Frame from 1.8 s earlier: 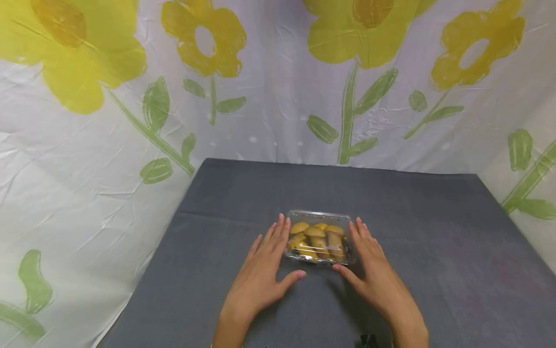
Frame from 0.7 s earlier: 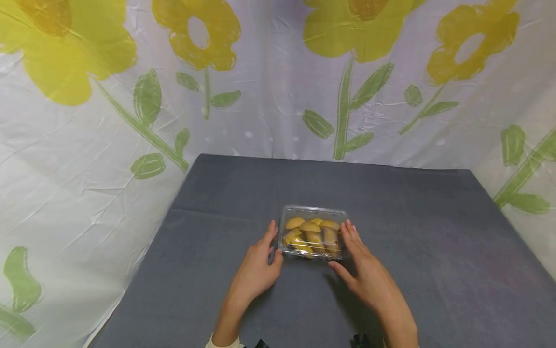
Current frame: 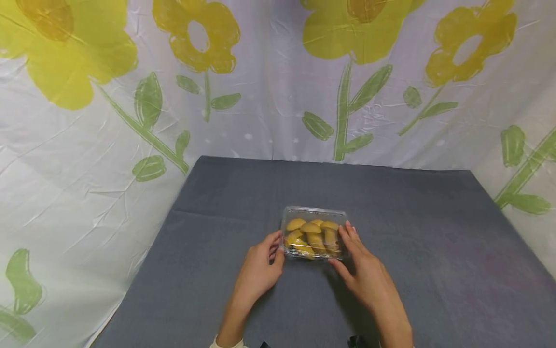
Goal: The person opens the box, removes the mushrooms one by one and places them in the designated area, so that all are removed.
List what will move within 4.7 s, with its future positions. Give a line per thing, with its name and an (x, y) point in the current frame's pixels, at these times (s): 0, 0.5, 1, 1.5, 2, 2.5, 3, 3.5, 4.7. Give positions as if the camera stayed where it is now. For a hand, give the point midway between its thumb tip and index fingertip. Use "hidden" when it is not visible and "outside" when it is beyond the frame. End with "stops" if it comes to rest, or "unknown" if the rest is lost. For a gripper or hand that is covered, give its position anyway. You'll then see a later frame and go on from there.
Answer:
clear plastic clamshell box: (314, 234) (314, 234) (314, 233) (314, 233) (314, 234) (315, 234) (316, 232) (318, 229) (318, 222)
right hand: (329, 243) (328, 243) (328, 242) (329, 242) (332, 236) (334, 227) (338, 212) (344, 199) (341, 192)

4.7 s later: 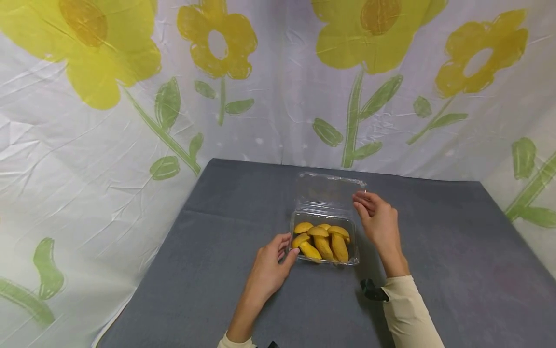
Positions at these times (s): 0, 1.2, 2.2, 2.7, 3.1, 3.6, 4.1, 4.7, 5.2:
yellow mushroom: (340, 243) (340, 243) (340, 243) (340, 243) (340, 243) (340, 243) (338, 244) (341, 240) (353, 229)
right hand: (350, 197) (347, 203) (346, 206) (348, 206) (346, 204) (332, 227) (331, 231) (336, 226) (348, 215)

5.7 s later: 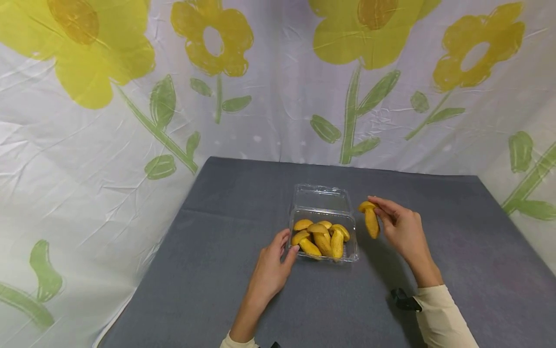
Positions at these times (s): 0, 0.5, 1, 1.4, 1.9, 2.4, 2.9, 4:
right hand: (366, 204) (369, 201) (365, 205) (363, 205) (361, 207) (365, 207) (367, 200) (321, 222)

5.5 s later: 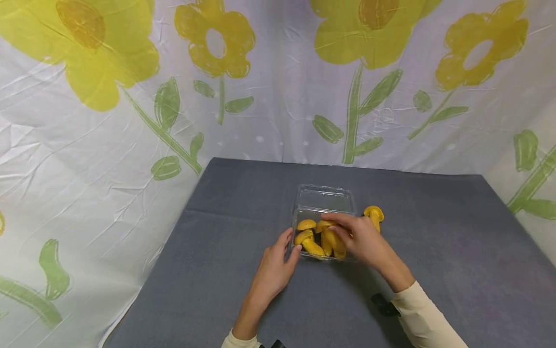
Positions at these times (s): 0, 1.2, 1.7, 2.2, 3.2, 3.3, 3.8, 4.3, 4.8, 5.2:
yellow mushroom: (333, 238) (372, 225) (390, 222) (396, 221) (396, 224) (396, 224) (399, 224) stops
right hand: (320, 223) (366, 209) (385, 207) (393, 205) (392, 209) (392, 209) (396, 210) (385, 203) (339, 208) (311, 226)

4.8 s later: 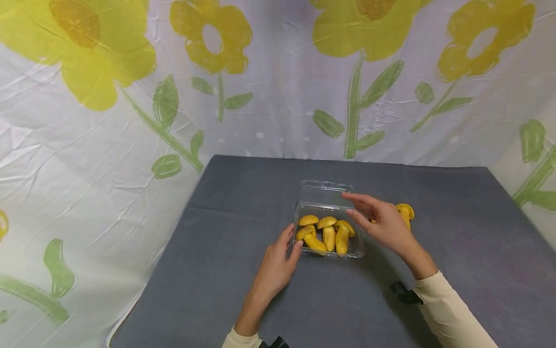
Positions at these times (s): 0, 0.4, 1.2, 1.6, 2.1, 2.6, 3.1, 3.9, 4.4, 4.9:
yellow mushroom: (310, 240) (310, 240) (310, 239) (312, 239) (315, 238) (334, 223) (357, 217) (406, 212) (424, 216) (427, 222)
right hand: (340, 204) (312, 222) (299, 232) (301, 234) (306, 228) (328, 211) (353, 204) (403, 198) (422, 200) (423, 206)

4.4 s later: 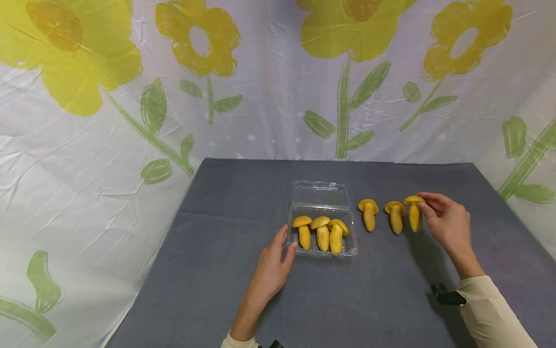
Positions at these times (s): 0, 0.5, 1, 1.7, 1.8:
right hand: (412, 198) (413, 204) (413, 205) (405, 197) (386, 194)

